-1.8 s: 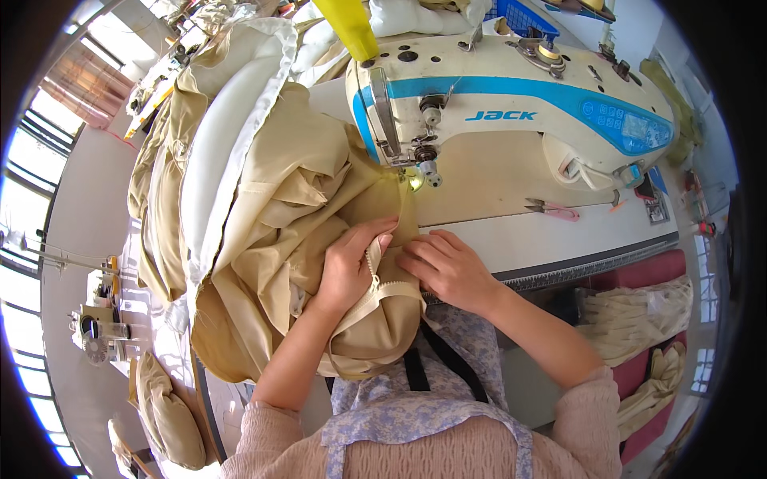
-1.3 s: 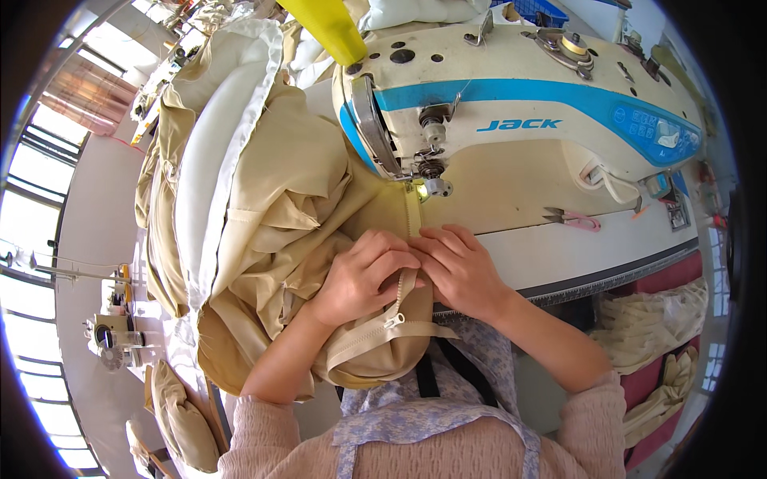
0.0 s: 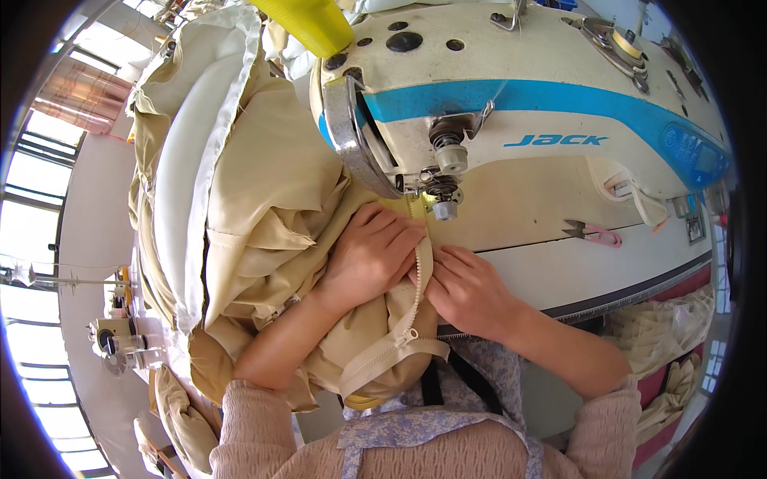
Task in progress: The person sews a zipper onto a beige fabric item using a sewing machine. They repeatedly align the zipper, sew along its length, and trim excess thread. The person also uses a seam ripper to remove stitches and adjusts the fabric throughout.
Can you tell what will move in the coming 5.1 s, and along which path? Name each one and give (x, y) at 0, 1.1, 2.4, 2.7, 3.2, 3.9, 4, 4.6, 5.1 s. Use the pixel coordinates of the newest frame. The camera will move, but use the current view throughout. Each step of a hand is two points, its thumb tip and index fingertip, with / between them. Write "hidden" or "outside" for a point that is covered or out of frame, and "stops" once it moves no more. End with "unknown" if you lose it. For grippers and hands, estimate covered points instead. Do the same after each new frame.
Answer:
beige fabric item with white padding: (266, 228) (237, 218) (249, 253) (250, 256) (261, 236) (246, 239) (248, 241) (248, 274) (252, 271)
long beige zipper: (419, 287) (406, 293) (417, 309) (428, 313) (432, 310) (431, 341) (426, 346) (408, 328) (414, 332)
left hand: (410, 252)/(419, 231) (314, 329)/(291, 300) (285, 230)/(287, 205) (382, 304)/(397, 279) (418, 291)/(432, 277) (433, 337)/(435, 321) (430, 329)/(431, 313) (377, 296)/(409, 281) (353, 344)/(357, 307)
right hand: (429, 290)/(422, 272) (385, 368)/(363, 362) (417, 381)/(409, 374) (420, 378)/(418, 371) (443, 359)/(443, 352) (457, 414)/(465, 401) (437, 421)/(438, 398) (410, 391)/(426, 384) (402, 411)/(428, 417)

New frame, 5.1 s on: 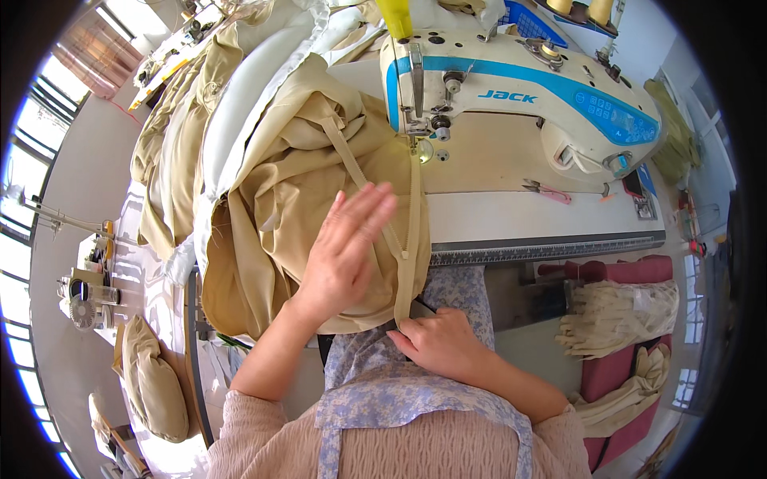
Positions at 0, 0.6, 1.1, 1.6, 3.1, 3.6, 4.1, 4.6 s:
beige fabric item with white padding: (278, 186) (285, 175) (290, 172) (295, 160) (296, 161) (294, 152) (299, 140) (317, 116)
long beige zipper: (405, 254) (407, 240) (408, 235) (394, 220) (415, 212) (412, 205) (391, 202) (382, 197)
left hand: (358, 247)/(375, 195) (388, 215)/(412, 190) (403, 218)/(410, 207) (401, 208)/(405, 195) (407, 200)/(415, 181) (402, 187)/(410, 171) (398, 177)/(396, 172) (397, 172)/(393, 175)
right hand: (391, 335)/(416, 341) (412, 284)/(405, 294) (438, 247)/(432, 239) (416, 207)/(413, 196) (421, 241)/(416, 220) (419, 219)/(412, 200) (399, 209)/(402, 198) (387, 214)/(400, 208)

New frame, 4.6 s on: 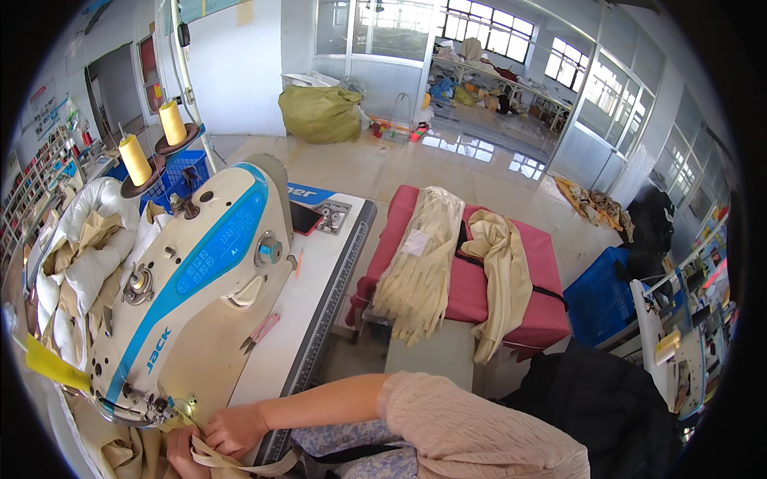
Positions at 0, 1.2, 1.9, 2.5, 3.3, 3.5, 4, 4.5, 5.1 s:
beige fabric item with white padding: (126, 453) outside outside outside outside stops
long beige zipper: (210, 455) (229, 454) (228, 449) (228, 443) (217, 444) (223, 442) (220, 442) (223, 445) (228, 443)
left hand: (194, 434)/(196, 436) (230, 456)/(214, 442) (224, 449)/(208, 438) (224, 443)/(209, 429) (206, 438)/(196, 428) (213, 438)/(199, 426) stops
right hand: (226, 459)/(225, 447) (219, 421)/(204, 412) (247, 448)/(234, 446) (250, 446)/(237, 444) (241, 447)/(226, 444) (245, 446)/(230, 442) (240, 450)/(226, 448) (247, 461)/(233, 458) (257, 461)/(239, 467)

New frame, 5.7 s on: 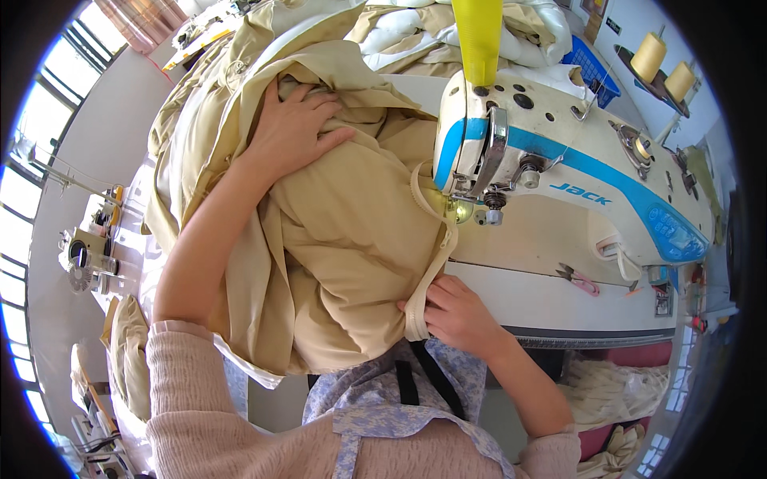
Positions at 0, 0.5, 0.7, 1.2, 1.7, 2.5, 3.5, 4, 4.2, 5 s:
beige fabric item with white padding: (306, 198) (293, 200) (305, 197) (302, 205) (299, 204) (299, 206) (303, 192) (308, 189) (293, 190) (293, 223)
long beige zipper: (436, 263) (424, 280) (443, 274) (438, 284) (444, 281) (455, 271) (448, 245) (448, 244) (440, 242) (440, 316)
left hand: (351, 133)/(344, 104) (352, 241)/(371, 216) (365, 177)/(387, 156) (380, 199)/(401, 187) (418, 228)/(431, 218) (428, 260)/(421, 251) (434, 227)/(432, 224) (439, 189)/(438, 182) (429, 167)/(432, 159) (381, 242)/(378, 228)
right hand: (418, 318)/(399, 301) (399, 349)/(374, 337) (426, 345)/(417, 336) (409, 356)/(412, 349) (424, 316)/(444, 326) (452, 267)/(463, 267) (436, 280)/(450, 243) (436, 281)/(451, 243) (432, 281)/(444, 244) (349, 370)/(354, 380)

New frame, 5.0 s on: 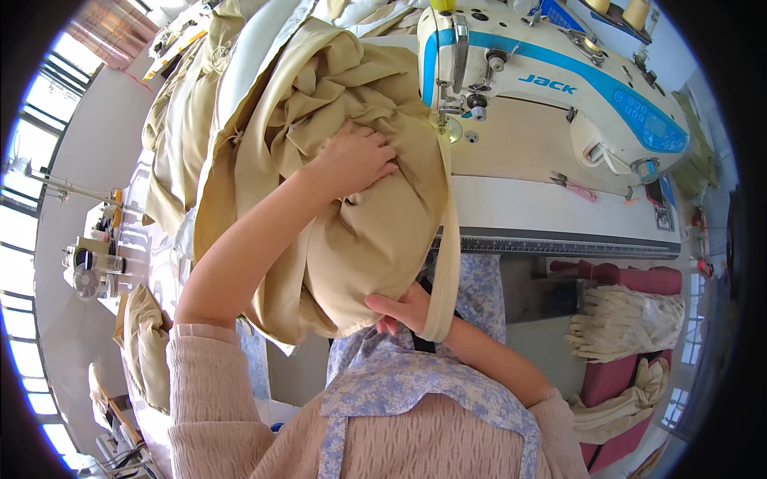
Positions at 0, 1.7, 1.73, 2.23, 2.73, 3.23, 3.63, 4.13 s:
beige fabric item with white padding: (300, 162) (330, 139) (328, 141) (307, 149) (320, 141) (316, 141) (315, 153) (313, 140)
long beige zipper: (451, 234) (447, 207) (448, 208) (379, 178) (417, 178) (447, 204) (448, 198) (438, 187)
left hand: (383, 173)/(379, 162) (428, 182)/(449, 167) (430, 192)/(451, 178) (373, 145)/(378, 130) (415, 158)/(430, 136) (434, 194)/(443, 182) (437, 187)/(442, 176) (425, 174)/(442, 156)
right hand: (369, 300)/(375, 314) (441, 281)/(431, 270) (444, 283)/(433, 271) (431, 180)/(424, 163) (442, 248)/(441, 242) (450, 260)/(447, 250) (448, 249)/(441, 237) (438, 239)/(432, 228)

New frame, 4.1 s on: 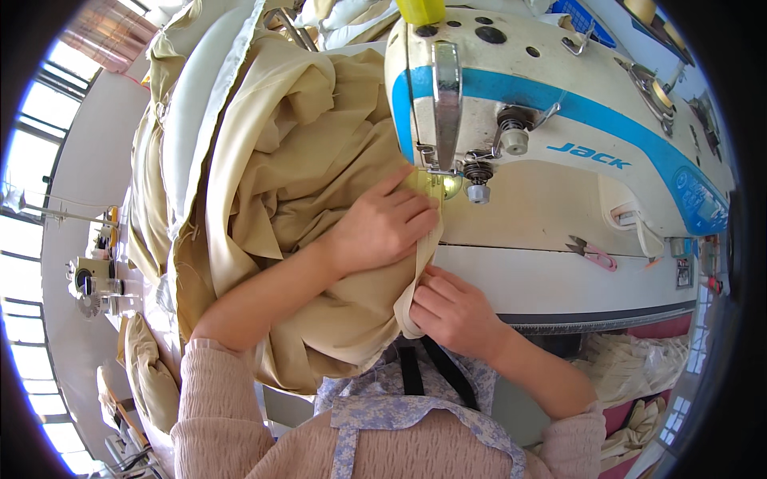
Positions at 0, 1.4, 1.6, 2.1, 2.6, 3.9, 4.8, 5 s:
beige fabric item with white padding: (276, 198) (277, 225) (280, 235) (278, 223) (283, 216) (278, 213) (285, 202) (281, 198)
long beige zipper: (425, 251) (419, 282) (448, 304) (420, 298) (396, 275) (443, 255) (427, 268) (428, 257)
left hand: (412, 232)/(433, 211) (338, 185)/(325, 166) (336, 259)/(320, 216) (403, 264)/(448, 251) (403, 254)/(416, 218) (423, 230)/(435, 213) (410, 256)/(427, 241) (414, 234)/(428, 223)
right hand: (421, 313)/(414, 302) (361, 359)/(328, 350) (406, 387)/(386, 385) (392, 372)/(378, 364) (429, 315)/(413, 287) (428, 297)/(421, 279) (426, 319)/(426, 314) (430, 296)/(430, 291)

